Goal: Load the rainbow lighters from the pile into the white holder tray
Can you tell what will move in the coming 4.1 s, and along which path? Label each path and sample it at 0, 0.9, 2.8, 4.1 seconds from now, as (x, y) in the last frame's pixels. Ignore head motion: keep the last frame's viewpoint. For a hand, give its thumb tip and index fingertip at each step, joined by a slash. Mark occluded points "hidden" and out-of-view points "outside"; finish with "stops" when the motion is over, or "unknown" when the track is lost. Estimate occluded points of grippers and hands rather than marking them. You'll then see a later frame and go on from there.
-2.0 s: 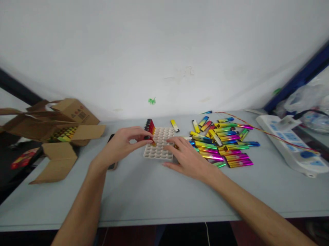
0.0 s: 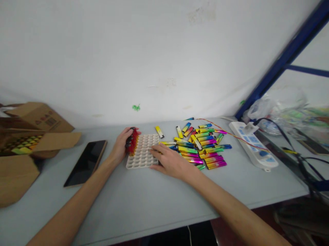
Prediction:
red-gold lighter: (189, 131) (189, 131) hidden (178, 127)
left hand: (134, 130)/(137, 130) (132, 131)/(136, 133) (150, 132)/(151, 134) (184, 127)/(181, 129)
right hand: (149, 168)/(149, 155) (152, 166)/(147, 152) (177, 130)/(182, 138) (203, 118)/(199, 130)

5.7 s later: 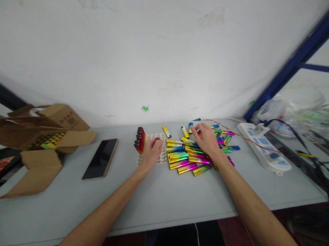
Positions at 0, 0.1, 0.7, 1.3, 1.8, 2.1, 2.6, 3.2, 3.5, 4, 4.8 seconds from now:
red-gold lighter: (156, 143) (156, 143) (130, 152) (138, 152) stops
red-gold lighter: hidden hidden hidden hidden hidden hidden hidden (193, 128) (167, 142) (160, 144) (133, 155)
left hand: (165, 141)/(158, 149) (164, 140)/(158, 149) (135, 140)/(136, 148) (141, 155)/(140, 151) (143, 152)/(146, 143) (173, 140)/(175, 139) (203, 132)/(199, 134) (198, 125)/(194, 124) (172, 132)/(173, 139) (163, 137)/(162, 148) (137, 149)/(138, 146)
right hand: (192, 128)/(194, 133) (192, 127)/(194, 133) (193, 126)/(197, 141) (185, 133)/(194, 133) (203, 120)/(205, 127) (214, 116)/(216, 130) (221, 115)/(220, 121) (216, 116)/(216, 129) (201, 122)/(205, 137) (195, 126)/(197, 133) (193, 126)/(199, 142)

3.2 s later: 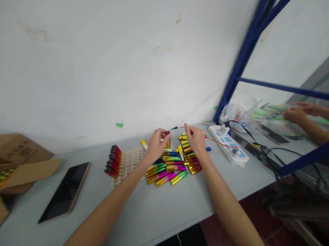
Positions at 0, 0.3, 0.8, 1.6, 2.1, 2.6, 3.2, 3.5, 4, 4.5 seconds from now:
red-gold lighter: (168, 139) (142, 158) (136, 161) (102, 179) (111, 178) stops
left hand: (170, 136)/(168, 135) (144, 148)/(148, 153) (138, 153)/(137, 165) (106, 172)/(109, 169) (109, 180)/(111, 174) (108, 181)/(112, 174) (110, 180)/(108, 165) (116, 175)/(119, 170) (173, 174)/(175, 166) (171, 163)/(173, 159)
right hand: (184, 125)/(188, 136) (172, 133)/(179, 146) (168, 137)/(172, 143) (165, 138)/(174, 152) (167, 138)/(171, 144) (169, 135)/(172, 142) (172, 132)/(179, 143) (180, 127)/(185, 141) (190, 122)/(192, 130) (219, 118)/(206, 125)

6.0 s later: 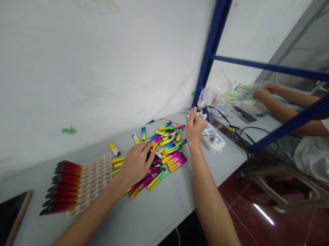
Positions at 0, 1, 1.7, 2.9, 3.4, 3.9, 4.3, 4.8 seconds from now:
red-gold lighter: hidden (169, 131) (128, 155) (99, 178) (41, 245) (50, 226) (52, 224) (47, 227)
left hand: (155, 152)/(153, 144) (170, 132)/(168, 133) (135, 150)/(137, 153) (113, 167)/(112, 179) (49, 232)/(54, 227) (44, 234)/(51, 219) (52, 230)/(60, 212) (74, 205)/(80, 197)
right hand: (194, 109)/(190, 126) (192, 109)/(188, 125) (164, 118)/(168, 130) (135, 142)/(147, 148) (133, 144)/(146, 151) (134, 143)/(146, 152) (134, 142)/(146, 151) (146, 129)/(157, 140)

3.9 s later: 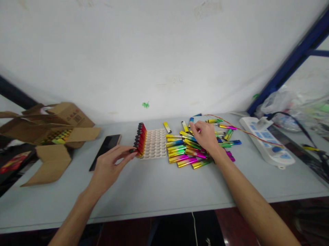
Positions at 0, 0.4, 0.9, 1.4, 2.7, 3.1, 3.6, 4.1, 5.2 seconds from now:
green-gold lighter: (176, 154) (176, 154) (176, 154) (176, 154) (176, 154) (176, 154) (174, 150) (165, 137) (161, 143)
left hand: (137, 155)/(136, 151) (139, 156)/(139, 150) (154, 147)/(156, 144) (174, 140)/(175, 140) (175, 144)/(175, 143) (178, 148)/(178, 145) (178, 147)/(178, 143) (173, 137)/(170, 137) (164, 134)/(165, 147)
right hand: (190, 124)/(197, 134) (191, 123)/(197, 134) (205, 114)/(210, 128) (213, 112)/(213, 128) (204, 115)/(207, 129) (205, 114)/(210, 132) (205, 116)/(205, 120) (200, 117)/(203, 130) (188, 125)/(187, 128)

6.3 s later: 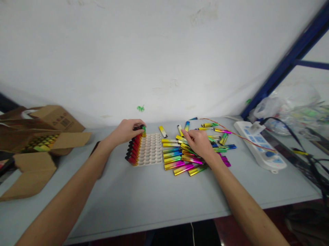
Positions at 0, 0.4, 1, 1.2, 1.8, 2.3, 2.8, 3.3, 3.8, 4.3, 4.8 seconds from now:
green-gold lighter: (173, 159) (173, 159) (173, 159) (173, 159) (175, 158) (168, 144) (162, 153) (160, 153) (162, 150) (142, 133) (143, 135)
left hand: (145, 131)/(146, 129) (148, 131)/(146, 131) (161, 136)/(166, 136) (168, 139)/(171, 140) (175, 161)/(174, 159) (172, 149)/(169, 145) (164, 141)/(163, 159) (163, 145)/(162, 159) (168, 140)/(168, 143) (142, 131)/(143, 129) (142, 131)/(144, 131)
right hand: (182, 132)/(191, 143) (184, 130)/(191, 142) (193, 124)/(195, 140) (193, 123)/(196, 133) (193, 123)/(194, 126) (194, 123)/(197, 133) (190, 125)/(195, 139) (186, 129)/(185, 129) (184, 130)/(191, 141) (187, 127)/(195, 142) (186, 128)/(189, 132)

